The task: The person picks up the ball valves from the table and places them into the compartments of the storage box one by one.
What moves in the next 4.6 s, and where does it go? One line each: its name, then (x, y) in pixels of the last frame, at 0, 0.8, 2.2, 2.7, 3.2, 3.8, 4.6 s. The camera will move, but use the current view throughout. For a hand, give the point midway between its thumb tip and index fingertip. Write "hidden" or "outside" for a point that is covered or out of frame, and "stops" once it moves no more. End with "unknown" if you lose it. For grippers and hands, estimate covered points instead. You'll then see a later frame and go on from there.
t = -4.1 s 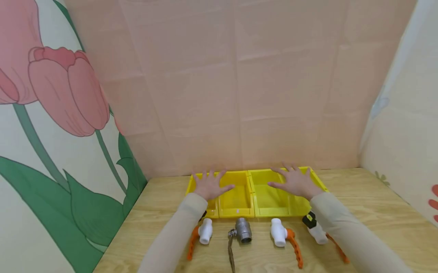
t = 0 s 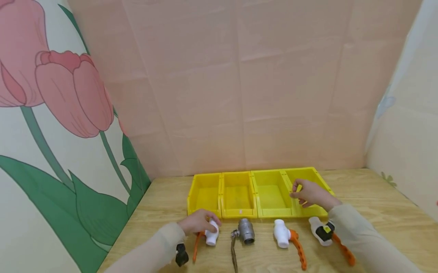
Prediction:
small white ball valve with orange handle: (211, 234) (209, 171) (211, 185) (211, 188) (212, 191) stops
left hand: (227, 229) (224, 165) (223, 178) (225, 181) (226, 184) (226, 188) (226, 188)

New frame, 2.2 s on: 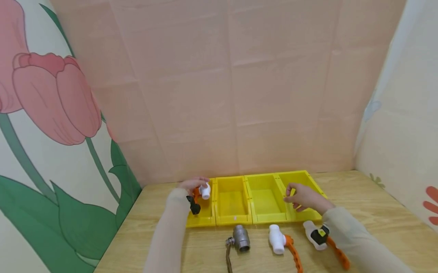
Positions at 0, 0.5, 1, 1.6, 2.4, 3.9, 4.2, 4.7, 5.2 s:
left hand: (217, 184) (218, 187) (219, 190) (220, 193) (220, 194) (215, 190) (217, 183) (234, 188) (241, 210)

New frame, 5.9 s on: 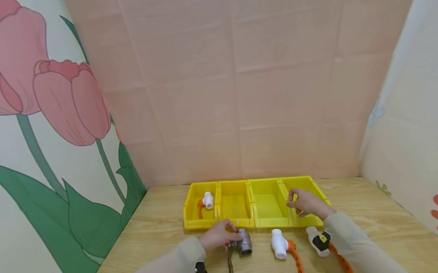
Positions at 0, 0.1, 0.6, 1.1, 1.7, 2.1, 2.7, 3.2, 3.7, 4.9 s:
metal ball valve with brown handle: (244, 242) (244, 242) (244, 243) (246, 243) (244, 242) (244, 242) (244, 243) (246, 224) (244, 173) (238, 186)
left hand: (247, 235) (248, 236) (253, 238) (256, 239) (257, 237) (258, 237) (259, 239) (261, 219) (256, 168) (250, 178)

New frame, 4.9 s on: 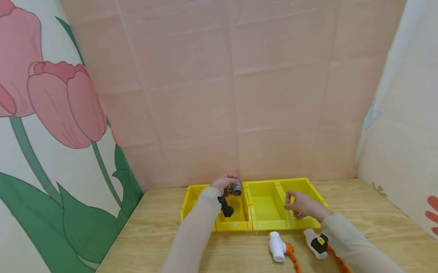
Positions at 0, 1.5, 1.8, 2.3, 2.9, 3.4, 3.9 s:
metal ball valve with brown handle: (235, 188) (238, 200) (238, 201) (238, 203) stops
left hand: (247, 181) (250, 194) (250, 196) stops

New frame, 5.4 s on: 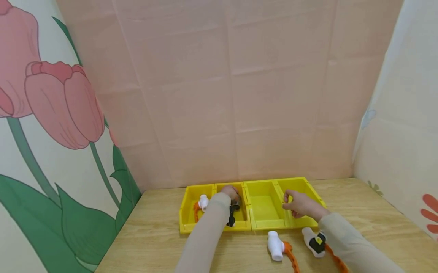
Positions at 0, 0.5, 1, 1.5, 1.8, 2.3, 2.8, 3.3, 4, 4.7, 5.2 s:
left hand: (247, 197) (243, 192) (239, 170) (228, 159) (223, 174) (220, 200) (221, 208) stops
right hand: (293, 206) (293, 206) (292, 203) (293, 204) (293, 204) (293, 204) (293, 204) (293, 203) (296, 197) (283, 233) (280, 241)

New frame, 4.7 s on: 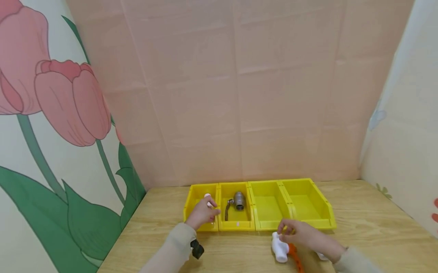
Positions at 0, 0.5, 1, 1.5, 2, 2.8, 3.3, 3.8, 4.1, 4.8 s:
medium white ball valve with orange handle: (281, 247) (280, 249) (279, 249) (278, 249) (279, 249) (272, 192) (262, 160) (260, 165) (263, 177) (263, 190)
right hand: (287, 237) (283, 245) (281, 246) (279, 248) (280, 245) (275, 186) (266, 155) (264, 160) (265, 173) (267, 185)

